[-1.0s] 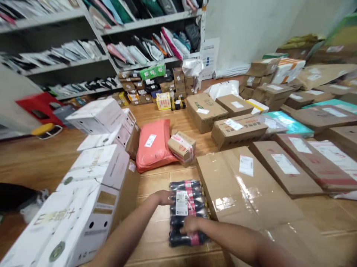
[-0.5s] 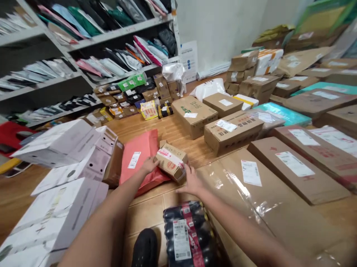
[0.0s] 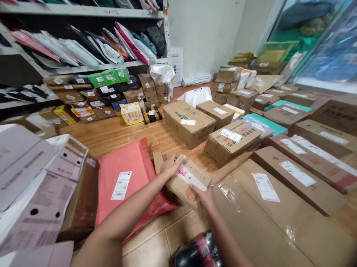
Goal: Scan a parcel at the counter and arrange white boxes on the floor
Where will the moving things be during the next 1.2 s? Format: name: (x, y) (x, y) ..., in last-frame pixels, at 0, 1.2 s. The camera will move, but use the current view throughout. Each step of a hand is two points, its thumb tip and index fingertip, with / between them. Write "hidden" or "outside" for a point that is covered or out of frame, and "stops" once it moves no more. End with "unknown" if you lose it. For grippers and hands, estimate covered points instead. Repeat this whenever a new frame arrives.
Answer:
small cardboard box with pink tape: (188, 180) (185, 173)
left hand: (183, 156)/(178, 160) (181, 174)/(170, 167)

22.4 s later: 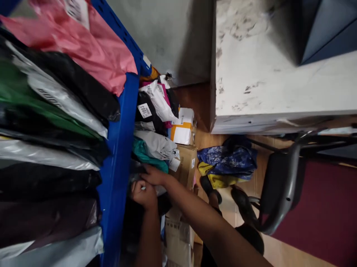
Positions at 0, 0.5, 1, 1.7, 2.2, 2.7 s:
left hand: (144, 183)/(148, 187) (148, 188)/(151, 195) (149, 188)/(152, 196) (152, 180)/(136, 170) (151, 183)/(135, 173) (153, 183)/(139, 171)

